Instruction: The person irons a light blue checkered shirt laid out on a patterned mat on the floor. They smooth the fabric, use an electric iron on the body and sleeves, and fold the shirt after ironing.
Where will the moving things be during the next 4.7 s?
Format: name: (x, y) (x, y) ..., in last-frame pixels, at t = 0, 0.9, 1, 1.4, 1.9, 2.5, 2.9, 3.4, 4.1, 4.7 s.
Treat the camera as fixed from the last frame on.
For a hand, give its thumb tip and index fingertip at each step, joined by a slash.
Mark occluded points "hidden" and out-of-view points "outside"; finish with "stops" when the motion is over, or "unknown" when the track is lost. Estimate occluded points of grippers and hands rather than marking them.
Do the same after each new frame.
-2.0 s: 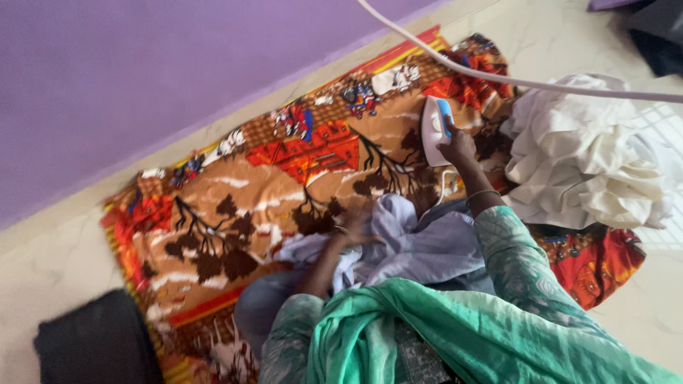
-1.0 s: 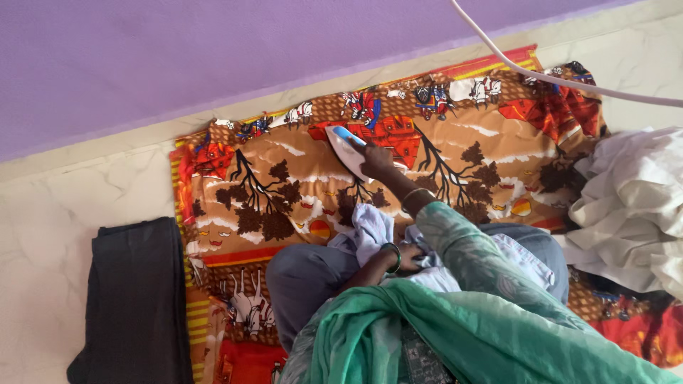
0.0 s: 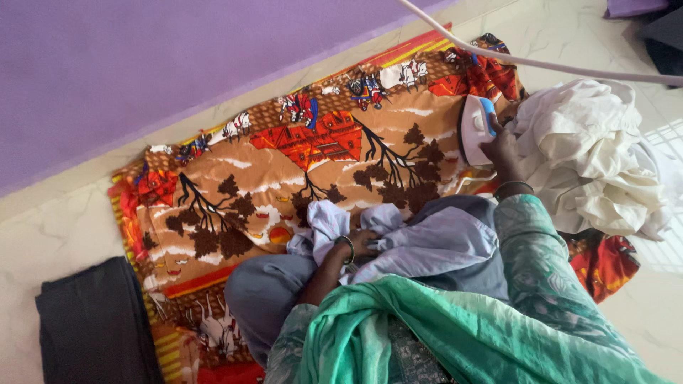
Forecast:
white and blue electric iron: (477, 130) (464, 138) stops
light blue checkered shirt: (406, 245) (367, 214) (369, 208) (311, 214) (295, 130) (321, 161) (314, 150) (313, 149) (339, 152) (331, 76)
left hand: (382, 256)/(383, 236) (326, 226)/(321, 216) (316, 215)/(308, 210) (205, 206)/(206, 189) (289, 103)/(262, 62) (294, 235)/(271, 229) (259, 187)/(258, 191) (273, 186)/(272, 192) (182, 179)/(178, 172) (121, 144)/(99, 119)
right hand: (476, 144)/(492, 106) (406, 171)/(405, 160) (406, 168)/(409, 153) (361, 205)/(346, 186) (395, 134)/(418, 93) (407, 162)/(410, 155) (425, 152)/(416, 143) (423, 146)/(412, 145) (481, 78)/(459, 76) (574, 13)/outside

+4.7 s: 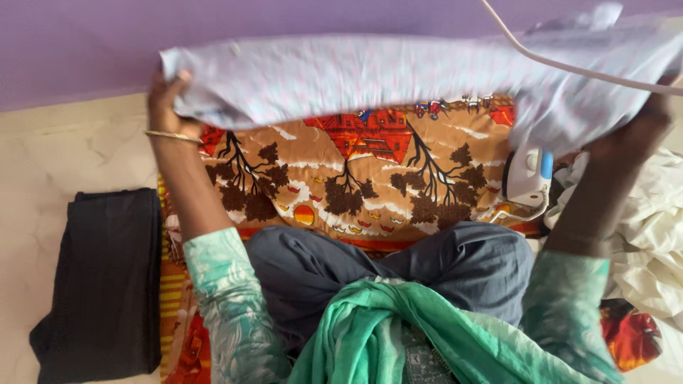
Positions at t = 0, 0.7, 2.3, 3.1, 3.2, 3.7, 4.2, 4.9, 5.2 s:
light blue checkered shirt: (411, 75) (354, 148) (352, 154) (395, 146) (394, 159) (368, 147) (354, 135) (357, 128) (358, 126)
left hand: (191, 82)/(175, 52) (268, 182)/(243, 174) (267, 203)/(257, 199) (131, 116)/(137, 120) (173, 107)/(171, 109) (260, 141)/(246, 136) (265, 165)/(256, 169) (241, 147)/(243, 151) (246, 141)/(244, 139)
right hand: (674, 82)/(652, 50) (447, 197)/(464, 176) (442, 196)/(460, 182) outside (666, 59)/(661, 51) (500, 119)/(512, 106) (435, 190)/(444, 180) (450, 173)/(453, 171) (449, 161)/(448, 160)

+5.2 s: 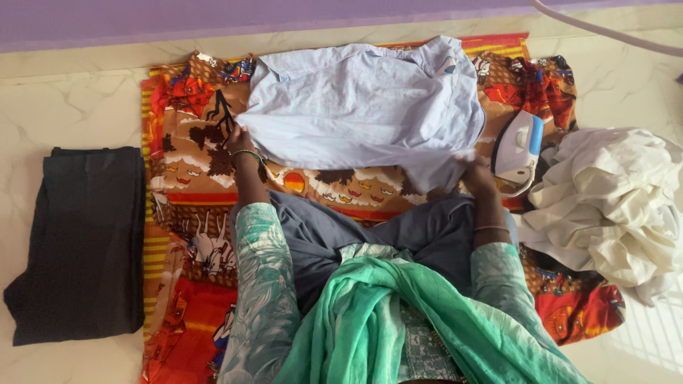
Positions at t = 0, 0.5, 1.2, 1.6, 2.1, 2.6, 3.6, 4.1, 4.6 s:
light blue checkered shirt: (365, 109) (364, 120) (406, 46) (373, 87) (369, 116) (371, 115) (371, 116) (374, 108) (375, 109)
left hand: (243, 116)/(242, 115) (242, 141)/(226, 140) (230, 13)/(229, 16) (253, 117)/(252, 115) (266, 154)/(260, 152) (263, 157)/(258, 155) (265, 160)/(264, 155) (254, 138)/(256, 130) (279, 154)/(269, 131)
right hand: (457, 152)/(455, 150) (442, 180)/(452, 184) (595, 12)/(582, 10) (521, 139)/(519, 137) (457, 189)/(464, 182) (431, 185)/(432, 172) (426, 193)/(431, 191) (406, 190)/(407, 179) (425, 175)/(422, 174)

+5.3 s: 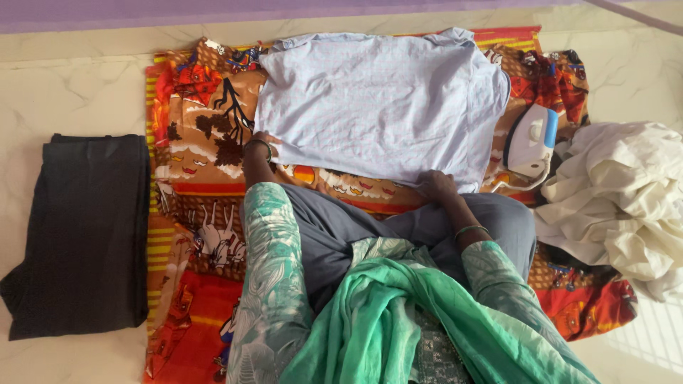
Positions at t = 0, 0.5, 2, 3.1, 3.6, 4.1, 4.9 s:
left hand: (282, 154)/(283, 139) (271, 148)/(269, 118) (295, 139)/(273, 113) (246, 145)/(234, 142) (261, 155)/(254, 152) (266, 152)/(262, 146) (299, 163)/(295, 153)
right hand: (416, 187)/(418, 181) (414, 194)/(416, 183) (415, 199)/(413, 188) (412, 197)/(406, 187) (418, 192)/(411, 186) (415, 197)/(410, 189) (527, 143)/(560, 125)

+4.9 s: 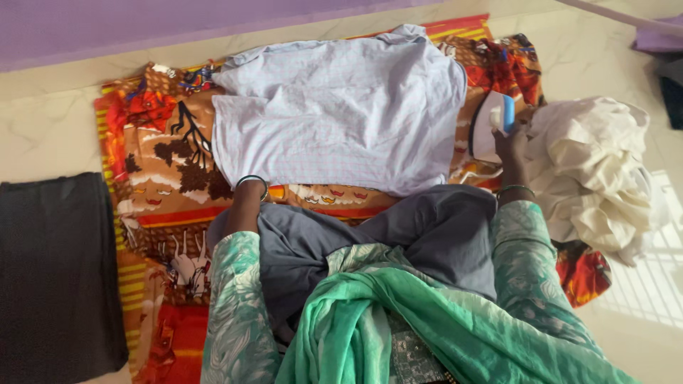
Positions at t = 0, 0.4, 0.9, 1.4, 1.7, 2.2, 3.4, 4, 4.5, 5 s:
white and blue electric iron: (494, 127) (495, 111) (492, 121) (460, 132) (341, 152) (344, 156) (319, 160) (294, 178) (282, 158) (264, 136)
left hand: (270, 174)/(265, 165) (271, 173)/(264, 164) (273, 173)/(267, 164) (283, 175)/(277, 166) (281, 173)/(274, 165) (279, 179)/(270, 170) (243, 174)/(236, 169) (237, 162)/(233, 158) (233, 170)/(226, 152) (232, 169)/(217, 139)
right hand: (487, 127)/(516, 106) (493, 120)/(514, 98) (520, 133)/(524, 108) (483, 144)/(482, 113) (352, 155)/(341, 129) (352, 158)/(342, 132) (332, 156)/(317, 138) (306, 171)/(287, 158) (293, 155)/(279, 136) (267, 132)/(258, 112)

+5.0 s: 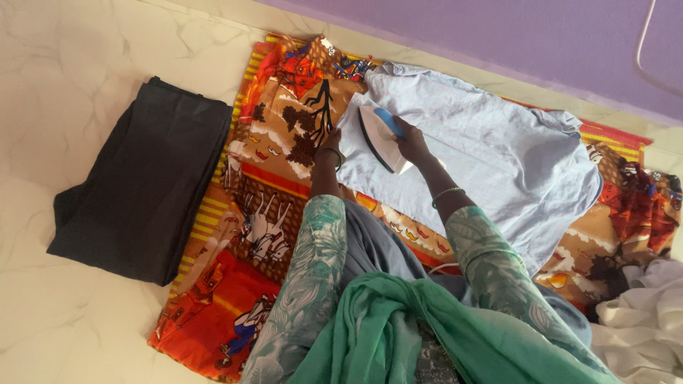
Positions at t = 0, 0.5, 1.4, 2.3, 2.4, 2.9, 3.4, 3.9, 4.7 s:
white and blue electric iron: (383, 137) (373, 148) (370, 167) (372, 155) (371, 151) (414, 172) (499, 200) (625, 251) (664, 239)
light blue checkered shirt: (470, 158) (468, 157) (466, 154) (469, 156) (469, 160) (456, 163) (457, 158) (456, 159) (453, 152)
right hand: (392, 135)/(394, 115) (383, 146)/(379, 124) (386, 167)/(376, 147) (385, 158)/(383, 134) (383, 151)/(383, 128) (423, 177)/(430, 153) (508, 207)/(524, 188) (615, 270)/(629, 266) (631, 243)/(658, 244)

